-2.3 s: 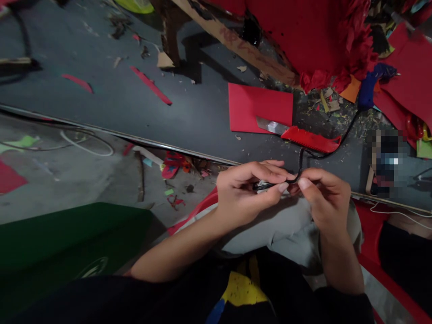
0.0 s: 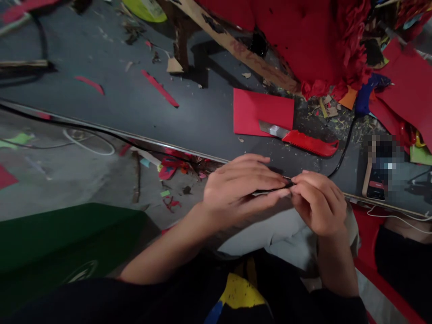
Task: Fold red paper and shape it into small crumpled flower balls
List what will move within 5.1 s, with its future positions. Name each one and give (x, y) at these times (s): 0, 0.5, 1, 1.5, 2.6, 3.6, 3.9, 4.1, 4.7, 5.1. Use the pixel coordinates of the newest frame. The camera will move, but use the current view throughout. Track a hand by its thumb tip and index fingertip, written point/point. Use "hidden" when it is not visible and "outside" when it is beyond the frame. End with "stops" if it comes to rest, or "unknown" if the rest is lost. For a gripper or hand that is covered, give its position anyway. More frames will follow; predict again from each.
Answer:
black glue gun power cord: (289, 184) (290, 185) (290, 185) (293, 187) (291, 184) (293, 195) (293, 194) (293, 196) (293, 195) (292, 189)
left hand: (291, 194)/(291, 199) (291, 190)/(291, 195) (290, 190)/(291, 191) (291, 194)/(288, 194) (289, 190)/(287, 190) (293, 200)/(286, 198) (291, 199)/(286, 198) (292, 200)/(286, 200) (292, 199)/(286, 198) (290, 197)/(289, 198)
right hand: (295, 192)/(286, 192) (298, 191)/(294, 198) (297, 193)/(298, 191) (301, 188)/(299, 189) (298, 186)/(291, 191) (300, 206)/(289, 212) (298, 205)/(289, 210) (298, 207)/(290, 213) (299, 201)/(293, 205) (299, 190)/(294, 189)

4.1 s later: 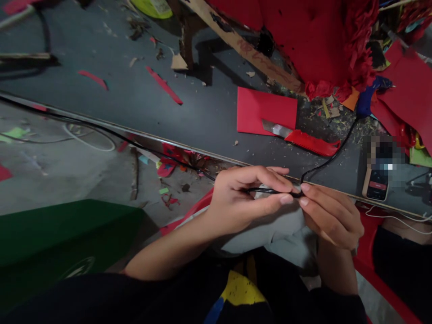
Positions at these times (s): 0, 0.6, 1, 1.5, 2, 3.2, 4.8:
black glue gun power cord: (296, 194) (296, 193) (295, 188) (296, 189) (293, 183) (294, 192) (282, 169)
left hand: (296, 198)/(290, 198) (296, 197)/(290, 196) (293, 195)/(293, 197) (295, 195)/(294, 199) (290, 189)/(286, 188) (293, 197)/(291, 205) (276, 169)/(271, 171)
right hand: (301, 206)/(293, 212) (301, 200)/(295, 203) (302, 189)/(297, 188) (305, 190)/(297, 192) (322, 197)/(308, 201) (298, 195)/(297, 198) (295, 210)/(300, 212)

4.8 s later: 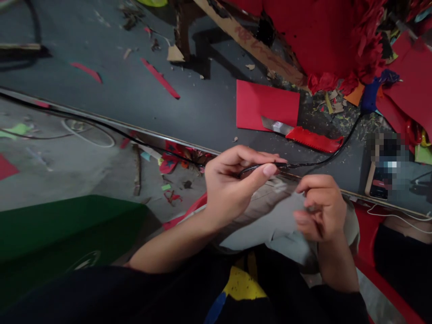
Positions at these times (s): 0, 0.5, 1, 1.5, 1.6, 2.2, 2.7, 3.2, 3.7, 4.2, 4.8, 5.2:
black glue gun power cord: (283, 167) (282, 169) (291, 185) (294, 188) (296, 188) (296, 187) (295, 186) (294, 182) (295, 183) (297, 184) stops
left hand: (277, 166)/(271, 169) (276, 172)/(270, 171) (288, 189)/(275, 193) (287, 191)/(273, 203) (288, 191)/(272, 202) (291, 189)/(271, 204) (291, 189)/(268, 203) (289, 187)/(268, 200) (289, 187)/(269, 203) (288, 187)/(268, 204) (281, 185)/(263, 203) (283, 184)/(268, 204)
right hand: (296, 209)/(301, 210) (269, 197)/(267, 199) (292, 195)/(294, 186) (297, 186)/(294, 195) (298, 185)/(294, 194) (299, 185)/(295, 193) (299, 185)/(297, 193) (303, 178)/(296, 185) (300, 182)/(298, 185) (312, 177)/(306, 182) (299, 188)/(297, 187) (305, 181)/(297, 188)

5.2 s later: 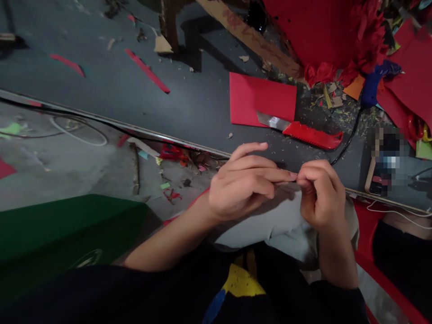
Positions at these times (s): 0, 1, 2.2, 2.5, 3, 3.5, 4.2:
black glue gun power cord: (296, 181) (285, 173) (288, 175) (293, 194) (297, 197) (297, 199) (299, 190)
left hand: (279, 182)/(265, 202) (278, 171)/(260, 179) (279, 181)/(282, 184) (287, 199)/(287, 205) (289, 202)/(289, 212) (292, 205)/(288, 213) (292, 193)/(292, 196)
right hand: (303, 178)/(294, 186) (290, 184)/(290, 185) (294, 180)/(290, 182) (301, 183)/(298, 195) (304, 187)/(300, 198) (304, 188)/(300, 200) (308, 185)/(301, 193)

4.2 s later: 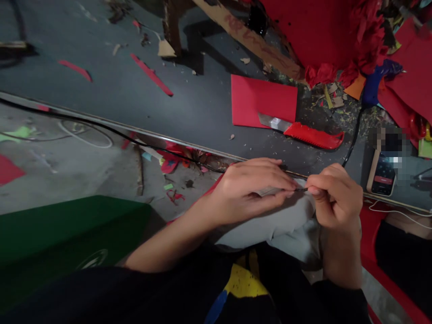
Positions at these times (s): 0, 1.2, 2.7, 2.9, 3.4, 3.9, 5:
black glue gun power cord: (300, 190) (292, 187) (291, 180) (291, 181) (288, 184) (294, 182) (292, 174)
left hand: (293, 194)/(294, 197) (281, 176)/(280, 187) (280, 176)/(282, 186) (282, 175)/(281, 184) (272, 170)/(267, 184) (296, 189)/(299, 178) (271, 163)/(259, 184)
right hand: (309, 185)/(302, 193) (314, 182)/(306, 189) (302, 177)/(298, 181) (302, 178)/(298, 182) (308, 178)/(302, 182) (301, 182)/(298, 179) (327, 165)/(314, 169)

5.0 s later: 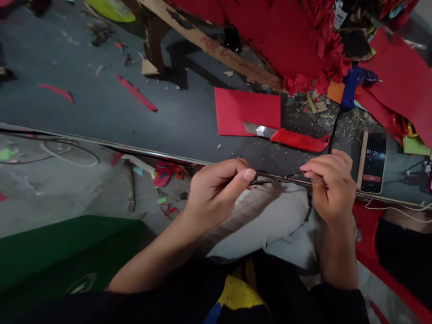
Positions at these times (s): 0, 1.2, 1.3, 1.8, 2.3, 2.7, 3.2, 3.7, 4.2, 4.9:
black glue gun power cord: (277, 179) (293, 177) (295, 177) (293, 172) (292, 173) (291, 172) (294, 168) (293, 166) (299, 168) (298, 165)
left hand: (254, 170)/(244, 192) (286, 176)/(278, 185) (289, 178)/(283, 184) (286, 173)/(282, 174) (282, 173)/(280, 177) (282, 174)/(281, 179) (285, 172)/(280, 174) (284, 166)/(282, 173) (288, 160)/(282, 168) (298, 168)/(291, 168)
right hand: (312, 168)/(300, 173) (312, 173)/(298, 177) (314, 172)/(299, 176) (310, 171)/(298, 174) (308, 169)/(296, 173) (307, 168)/(296, 171) (308, 165)/(298, 169) (307, 164)/(297, 169) (317, 163)/(305, 170) (310, 161)/(300, 162)

